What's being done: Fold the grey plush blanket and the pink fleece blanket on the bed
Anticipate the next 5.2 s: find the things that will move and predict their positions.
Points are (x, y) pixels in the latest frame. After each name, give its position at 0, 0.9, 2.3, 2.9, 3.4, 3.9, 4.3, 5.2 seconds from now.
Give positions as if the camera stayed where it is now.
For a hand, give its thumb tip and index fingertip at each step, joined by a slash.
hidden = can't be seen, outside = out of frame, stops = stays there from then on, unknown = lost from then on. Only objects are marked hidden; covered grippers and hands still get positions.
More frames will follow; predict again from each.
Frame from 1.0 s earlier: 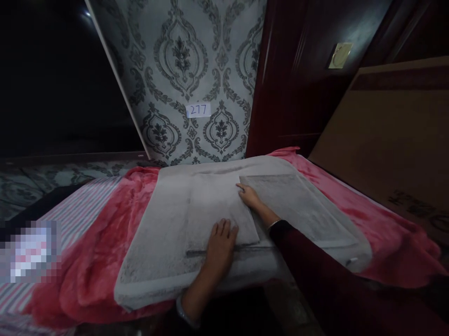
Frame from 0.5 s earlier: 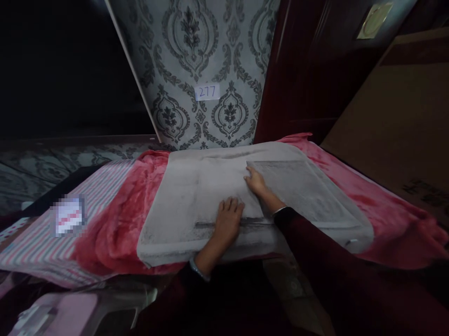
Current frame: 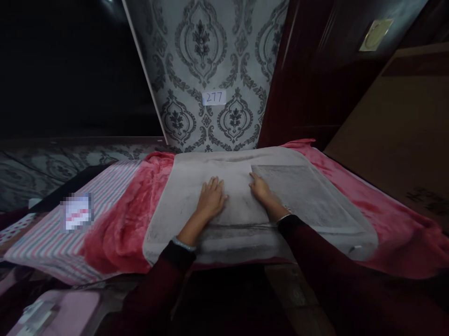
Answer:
grey plush blanket: (264, 194) (264, 194) (264, 194) (264, 194) (263, 187) (255, 190) (247, 193) (246, 189)
left hand: (225, 199)/(224, 186) (220, 174)/(220, 168) (227, 180)/(226, 171) (225, 175)/(225, 168) (248, 201)/(254, 190) (238, 172)/(240, 172) (238, 175)/(231, 166) unknown
right hand: (251, 185)/(251, 174) (229, 172)/(231, 165) (231, 176)/(234, 168) (297, 192)/(299, 184) (337, 199)/(335, 195) unknown

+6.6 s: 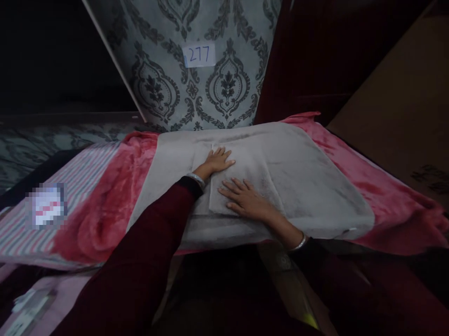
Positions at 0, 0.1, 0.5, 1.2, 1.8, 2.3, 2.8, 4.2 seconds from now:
left hand: (233, 163)/(230, 152) (230, 172)/(228, 159) (212, 196)/(218, 185) (221, 213)/(226, 197) (217, 214)/(224, 205) (216, 214)/(223, 204) (216, 214)/(221, 205) (217, 212)/(223, 209)
right hand: (225, 206)/(217, 191) (226, 204)/(218, 190) (233, 209)/(228, 193) (253, 198)/(249, 187) (239, 149)/(235, 143) (232, 142)/(231, 144) (221, 145)/(221, 145) (225, 199)/(221, 185)

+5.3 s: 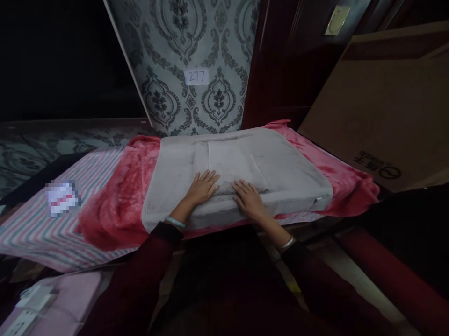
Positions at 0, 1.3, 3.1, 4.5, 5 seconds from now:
grey plush blanket: (227, 165) (227, 166) (239, 154) (211, 172) (211, 172)
left hand: (217, 187)/(219, 176) (211, 189)/(216, 186) (225, 126)/(233, 130) (183, 186)/(179, 178) (185, 189)/(177, 179)
right hand: (235, 197)/(230, 185) (251, 190)/(244, 176) (255, 180)/(256, 167) (242, 177)/(244, 172) (245, 182)/(246, 172)

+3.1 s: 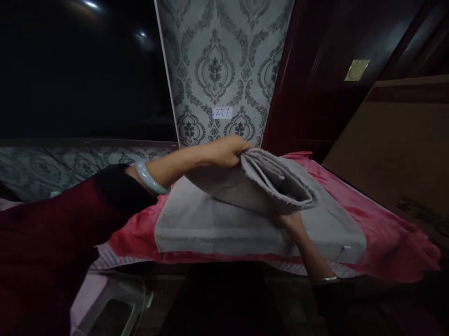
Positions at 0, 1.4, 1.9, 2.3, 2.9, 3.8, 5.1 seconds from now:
grey plush blanket: (253, 182) (226, 195) (226, 195) (227, 195) (226, 196) (226, 200) (226, 200)
left hand: (240, 157)/(247, 161) (197, 205)/(195, 196) (199, 207)/(193, 196) (193, 220)/(193, 201) (187, 223)/(196, 211) (229, 211)/(228, 197) (213, 226)/(214, 210)
right hand: (268, 210)/(271, 196) (256, 205)/(258, 199) (258, 210)/(261, 200) (260, 223)/(260, 204) (265, 225)/(256, 210) (237, 207)/(234, 195) (197, 191)/(195, 183)

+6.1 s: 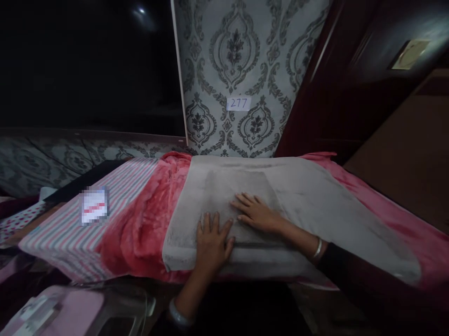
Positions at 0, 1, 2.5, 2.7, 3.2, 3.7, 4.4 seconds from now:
left hand: (230, 237)/(231, 220) (246, 192)/(247, 183) (261, 181)/(261, 174) (266, 177)/(266, 174) (262, 179)/(265, 179) (263, 181)/(266, 179) (237, 178)/(241, 176)
right hand: (234, 218)/(228, 204) (239, 224)/(231, 211) (248, 235)/(240, 215) (259, 214)/(251, 203) (257, 203)/(251, 188) (277, 257)/(260, 230) (242, 221)/(231, 205)

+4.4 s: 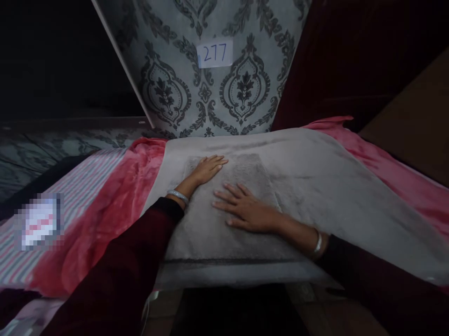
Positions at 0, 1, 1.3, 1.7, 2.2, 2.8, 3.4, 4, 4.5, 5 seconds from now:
left hand: (221, 165)/(227, 161) (228, 242)/(232, 215) (221, 257)/(222, 226) (222, 260)/(218, 228) (191, 247)/(188, 231) (228, 254)/(227, 229) (155, 236)/(161, 225) (181, 243)/(175, 237) (184, 252)/(177, 249) (179, 256)/(169, 259)
right hand: (224, 226)/(211, 205) (210, 186)/(203, 177) (202, 179)/(198, 170) (196, 184)/(192, 175) (195, 258)/(182, 244) (244, 246)/(233, 224) (300, 238)/(299, 211) (295, 239)/(295, 230) (282, 247)/(287, 247) (248, 237)/(249, 233)

